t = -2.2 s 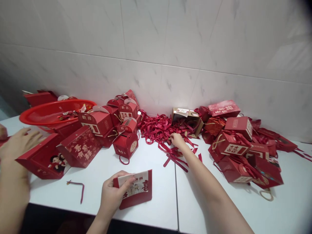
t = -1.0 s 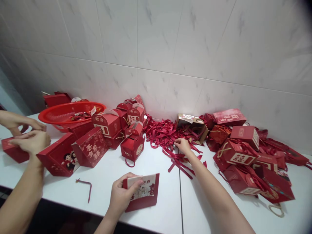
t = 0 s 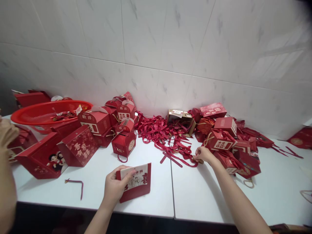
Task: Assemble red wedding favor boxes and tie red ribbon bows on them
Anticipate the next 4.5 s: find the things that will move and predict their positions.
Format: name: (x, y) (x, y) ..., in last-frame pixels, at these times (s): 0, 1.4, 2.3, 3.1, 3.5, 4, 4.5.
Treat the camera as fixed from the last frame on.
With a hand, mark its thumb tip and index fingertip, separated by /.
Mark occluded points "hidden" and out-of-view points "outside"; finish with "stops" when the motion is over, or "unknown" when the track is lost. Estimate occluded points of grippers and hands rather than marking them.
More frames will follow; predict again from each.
red favor box with white printed flap: (135, 182) (177, 219) (158, 186) (156, 186) (156, 186) (155, 187) (156, 189)
short gold ribbon handle: (196, 158) (184, 200) (186, 185) (157, 188) (157, 188) (157, 189) (159, 190)
left hand: (135, 170)/(131, 172) outside/(179, 225) (157, 178)/(155, 178) (155, 181)/(155, 175) (158, 178)/(155, 176) (156, 179)/(156, 176) (159, 184)/(155, 182)
right hand: (192, 153)/(193, 154) (182, 207)/(184, 201) (199, 181)/(200, 179) (159, 179)/(159, 179) (160, 179)/(159, 178) (160, 179)/(159, 179) (160, 179)/(169, 171)

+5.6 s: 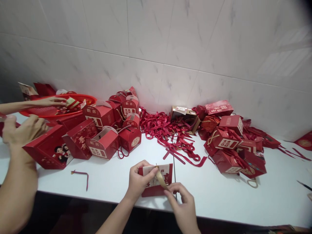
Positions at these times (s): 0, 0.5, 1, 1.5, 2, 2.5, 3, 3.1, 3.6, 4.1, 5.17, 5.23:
red favor box with white printed flap: (157, 179) (165, 185) (162, 187) (166, 186) (164, 187) (164, 187) (163, 187) (163, 187) (163, 188) (163, 188) (167, 179) (175, 168)
short gold ribbon handle: (162, 181) (179, 167) (173, 187) (181, 183) (177, 182) (177, 182) (178, 186) (178, 186) (176, 198) (178, 194) (175, 167) (186, 152)
left hand: (157, 168)/(152, 174) (163, 182)/(160, 183) (163, 185)/(156, 181) (164, 186)/(161, 184) (165, 188)/(161, 186) (164, 188)/(161, 186) (165, 189)/(162, 186) (165, 189)/(162, 185) (166, 191)/(165, 188) (166, 189)/(166, 182) (164, 170)/(166, 152) (161, 167)/(158, 148)
right hand: (168, 189)/(170, 194) (185, 167)/(189, 164) (173, 179)/(171, 184) (178, 177)/(176, 173) (170, 178)/(169, 179) (171, 176)/(169, 178) (172, 183)/(169, 184) (172, 184)/(170, 186) (169, 195)/(164, 184) (172, 199)/(169, 188) (180, 173)/(177, 172) (193, 161)/(191, 161)

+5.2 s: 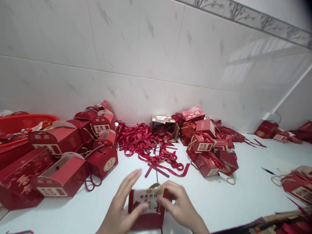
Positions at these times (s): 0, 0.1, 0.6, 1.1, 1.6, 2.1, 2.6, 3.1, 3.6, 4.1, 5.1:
red favor box with white printed flap: (148, 208) (157, 191) (219, 133) stops
short gold ribbon handle: (156, 189) (167, 168) (197, 141) (225, 117) (225, 117) hidden hidden hidden hidden hidden hidden
red favor box with rounded flaps and red cords: (61, 177) (61, 177) (61, 177) (70, 169) (72, 191) (134, 212) (136, 209) (136, 210) (137, 207) (137, 208) (131, 206)
red satin ribbon: (184, 174) (184, 174) (184, 174) (184, 174) (184, 174) (184, 174) (184, 174) (186, 176) (199, 181) (214, 171) (159, 210)
left hand: (141, 199)/(141, 176) (137, 196)/(132, 173) (117, 192)/(109, 175) (85, 167)/(77, 159) (51, 186)/(47, 178) (117, 206)/(122, 192) (114, 194)/(122, 182) (117, 194)/(121, 196) (120, 181)/(119, 186) (125, 214)/(131, 190) (136, 205)/(145, 184)
right hand: (160, 198)/(156, 197) (172, 179)/(170, 180) (192, 151)/(195, 140) (171, 202)/(168, 197) (171, 208)/(169, 203) (140, 221)/(147, 188) (175, 178)/(172, 171) (186, 182)/(183, 177) (198, 173)/(197, 171) (214, 169)/(215, 167) (162, 205)/(161, 215)

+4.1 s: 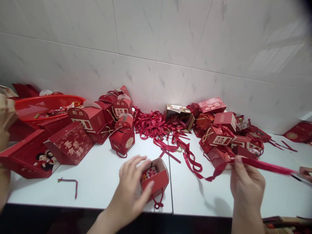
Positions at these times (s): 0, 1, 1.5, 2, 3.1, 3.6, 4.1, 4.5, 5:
red favor box with rounded flaps and red cords: (155, 179) (149, 178) (149, 178) (149, 178) (149, 179) (149, 180) (149, 179) (144, 181) (146, 184)
red satin ribbon: (233, 161) (176, 185) (178, 183) (174, 185) (173, 187) (178, 185) (165, 189) (143, 173) (144, 177)
left hand: (145, 182)/(150, 164) (153, 177)/(161, 162) (152, 178)/(161, 165) (154, 176)/(162, 165) (153, 171)/(160, 170) (146, 162)/(145, 155) (149, 166)/(148, 156) (137, 165)/(136, 157) (138, 170)/(136, 161)
right hand: (234, 159)/(234, 157) (176, 182)/(174, 189) (179, 181)/(176, 186) (173, 180)/(171, 185) (171, 178)/(168, 174) (183, 183)/(180, 181) (176, 164)/(172, 170) (143, 159)/(145, 166) (142, 163)/(146, 170)

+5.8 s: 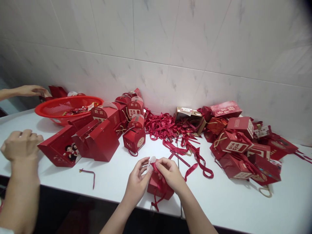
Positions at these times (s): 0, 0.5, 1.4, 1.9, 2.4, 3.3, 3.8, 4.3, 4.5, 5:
red favor box with rounded flaps and red cords: (160, 182) (170, 185) (175, 191) (173, 193) (175, 195) (174, 195) (175, 187) stops
red satin ribbon: (159, 174) (166, 178) (170, 183) (168, 184) (168, 180) (168, 181) (170, 174) (178, 174) (177, 176) (171, 174)
left hand: (153, 168)/(150, 159) (157, 167)/(159, 170) (163, 177)/(163, 168) (161, 174)/(159, 172) (164, 176)/(162, 176) (160, 175)/(159, 177) (141, 179)/(137, 182) (173, 173)/(171, 172) (169, 175)/(171, 170) (151, 175)/(149, 178)
right hand: (155, 161)/(157, 169) (160, 170)/(162, 176) (162, 172)/(166, 172) (159, 173)/(165, 169) (160, 175)/(166, 167) (168, 171)/(172, 168) (217, 173)/(211, 178) (189, 179)/(186, 175) (185, 179)/(185, 169) (188, 179)/(188, 172)

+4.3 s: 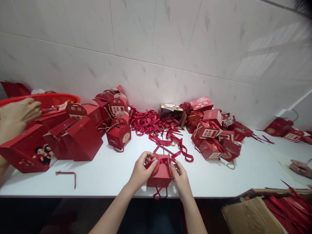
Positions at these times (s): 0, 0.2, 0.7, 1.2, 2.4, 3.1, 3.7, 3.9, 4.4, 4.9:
red satin ribbon: (161, 161) (160, 163) (156, 162) (158, 160) (159, 166) (155, 167) (156, 157) (158, 156) (162, 142) (162, 137)
left hand: (156, 160)/(155, 160) (153, 162)/(155, 159) (136, 166)/(135, 169) (136, 159)/(142, 156) (133, 164)/(139, 164) (125, 164)/(128, 162) unknown
right hand: (170, 163)/(169, 162) (167, 164)/(168, 156) (170, 163)/(170, 159) (180, 161)/(180, 160) (172, 163)/(172, 167) (182, 165)/(182, 162) (202, 135)/(194, 133) (184, 125)/(179, 122) (171, 120)/(164, 122) (166, 127)/(166, 140)

